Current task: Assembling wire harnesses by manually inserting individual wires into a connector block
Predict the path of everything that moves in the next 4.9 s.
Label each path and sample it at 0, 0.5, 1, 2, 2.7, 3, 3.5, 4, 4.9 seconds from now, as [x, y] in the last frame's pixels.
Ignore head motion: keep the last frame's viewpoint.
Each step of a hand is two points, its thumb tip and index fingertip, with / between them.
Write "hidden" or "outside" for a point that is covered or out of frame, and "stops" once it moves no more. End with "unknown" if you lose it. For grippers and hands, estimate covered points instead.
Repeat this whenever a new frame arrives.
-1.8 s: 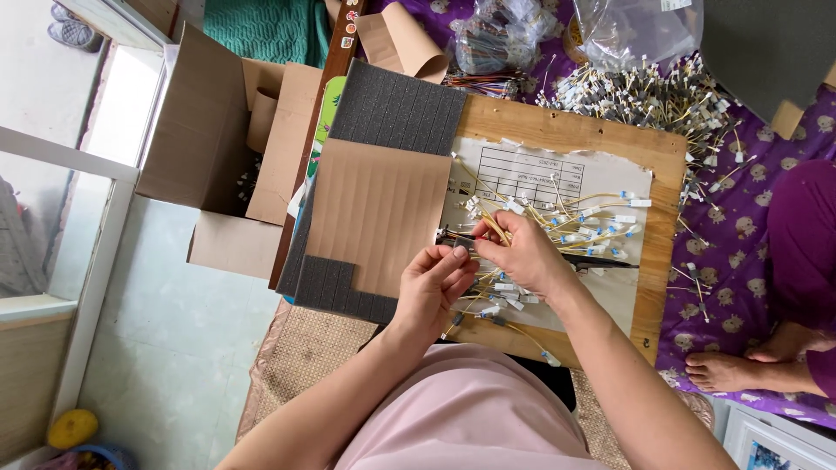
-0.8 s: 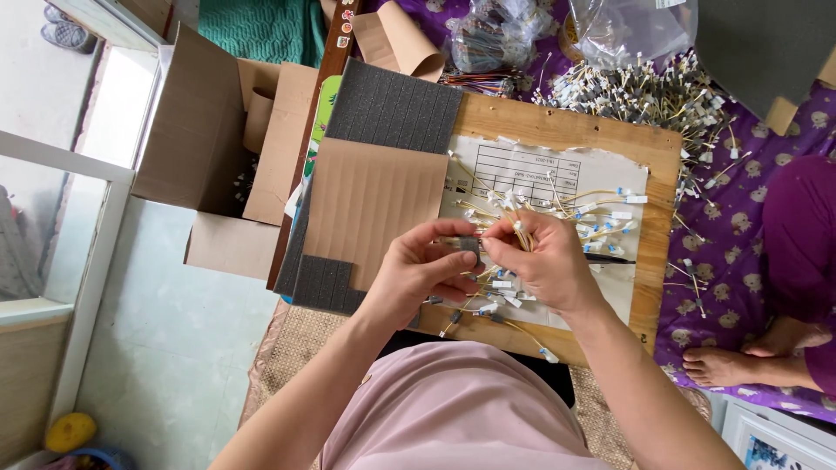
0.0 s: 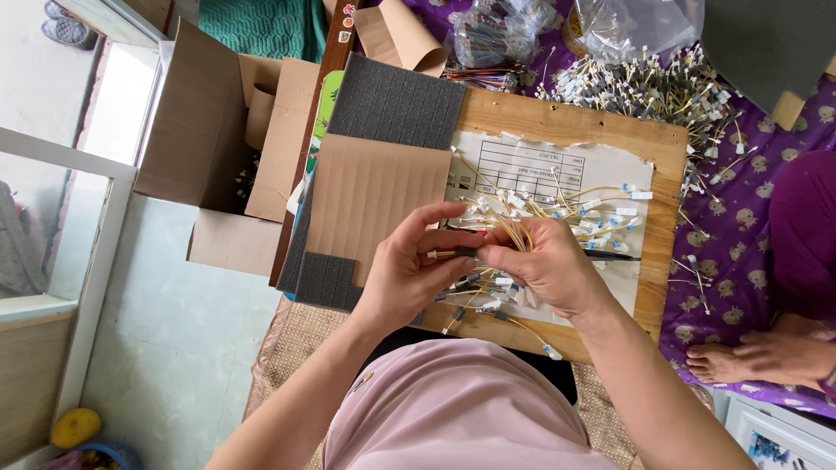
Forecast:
bunch of yellow wires with white connectors: [516, 235] [522, 234] [569, 225] [497, 214] [494, 221] [499, 223] stops
small gray foam piece: hidden hidden hidden hidden [447, 248] [465, 240] stops
left hand: [475, 268]/[462, 207] [469, 239]/[461, 201] [474, 266]/[474, 255] [340, 296]/[345, 275] [445, 253]/[436, 248] [462, 245]/[457, 250] [466, 243]/[461, 250] [466, 241]/[462, 252] [468, 234]/[460, 244]
right hand: [477, 253]/[482, 250] [484, 251]/[488, 248] [554, 187]/[538, 181] [469, 223]/[467, 215] [479, 245]/[476, 235] stops

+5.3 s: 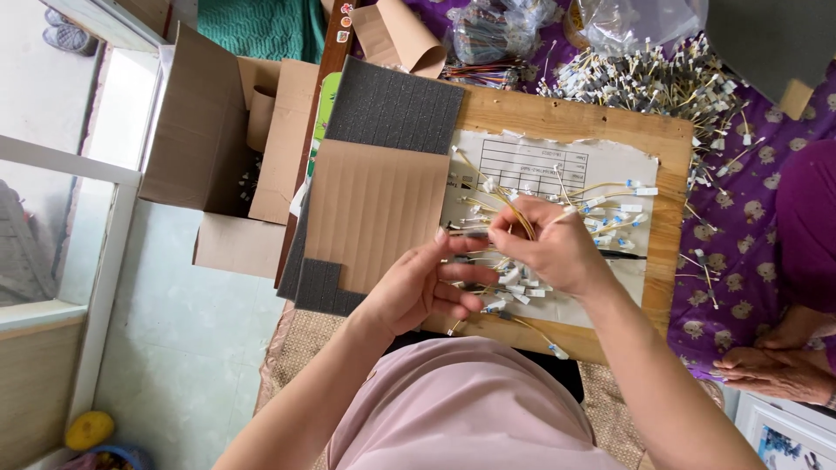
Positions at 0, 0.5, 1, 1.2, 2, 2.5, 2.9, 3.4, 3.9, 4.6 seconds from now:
bunch of yellow wires with white connectors: [525, 225] [522, 235] [517, 235] [515, 240] [570, 218] [504, 237] [494, 231] stops
small gray foam piece: [475, 235] [469, 241] [470, 253] [468, 258] hidden hidden hidden hidden hidden hidden
small gray foam piece: hidden hidden hidden hidden hidden hidden hidden hidden [436, 257] [461, 247]
single yellow wire with white connectors: [460, 232] [451, 242] [454, 254] [449, 259] hidden hidden hidden hidden hidden hidden
left hand: [444, 232]/[484, 248] [461, 247]/[462, 216] [476, 277]/[463, 201] [473, 266]/[464, 212] [470, 263]/[469, 249] [326, 296]/[335, 261] [329, 291]/[337, 270] [335, 295]/[321, 284] [434, 267]/[427, 259] [458, 252]/[454, 256]
right hand: [492, 236]/[496, 237] [485, 252]/[488, 250] [482, 256]/[484, 257] [475, 255]/[476, 261] [558, 199]/[551, 183] [477, 241]/[468, 224] [472, 239]/[460, 223] [460, 233]/[455, 227] [473, 232]/[464, 228] [481, 238]/[478, 238]

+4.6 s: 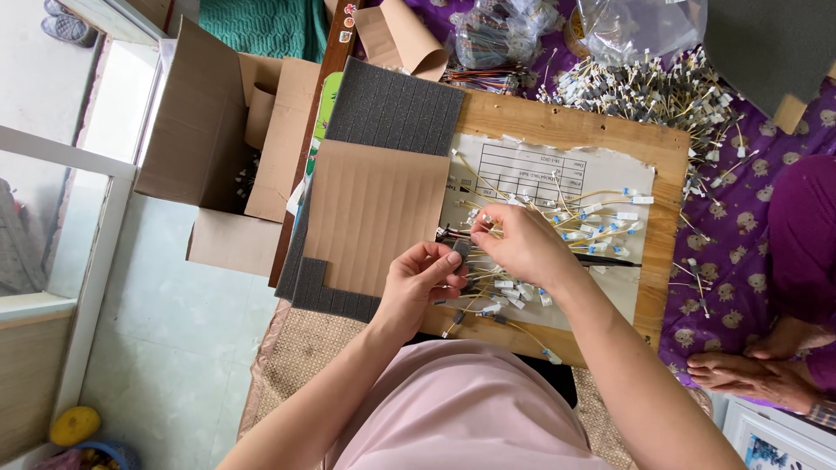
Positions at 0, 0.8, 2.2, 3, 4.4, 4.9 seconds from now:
bunch of yellow wires with white connectors: [495, 228] [501, 233] [528, 241] hidden hidden hidden
left hand: [458, 254]/[454, 258] [469, 237]/[458, 250] [471, 271]/[477, 223] [320, 288]/[328, 260] [459, 257]/[453, 255] [465, 242]/[460, 250]
right hand: [481, 240]/[478, 240] [483, 244]/[485, 240] [479, 259]/[478, 259] [476, 223]/[467, 184] [479, 244]/[463, 207] [484, 245]/[466, 211]

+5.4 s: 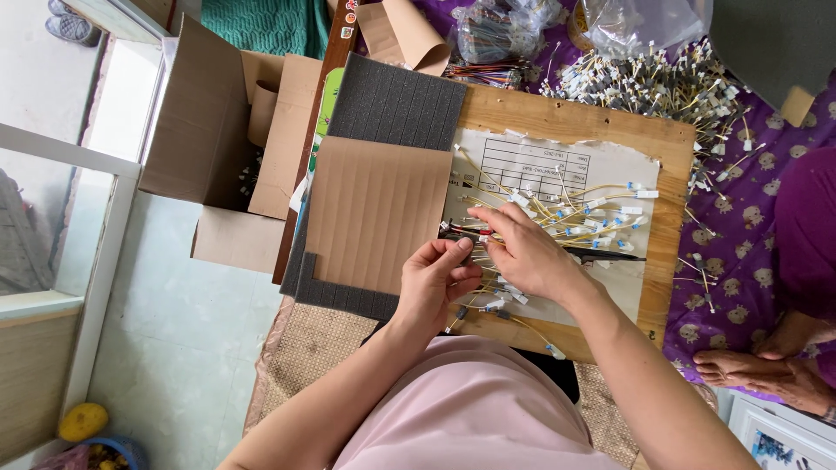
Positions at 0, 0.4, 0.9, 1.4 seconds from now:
left hand: [466, 242]/[461, 253] [469, 234]/[462, 240] [453, 222]/[482, 237] [439, 210]/[461, 197]
right hand: [485, 241]/[469, 211] [482, 237]/[480, 232] [492, 247]/[498, 251] [493, 253]/[493, 255]

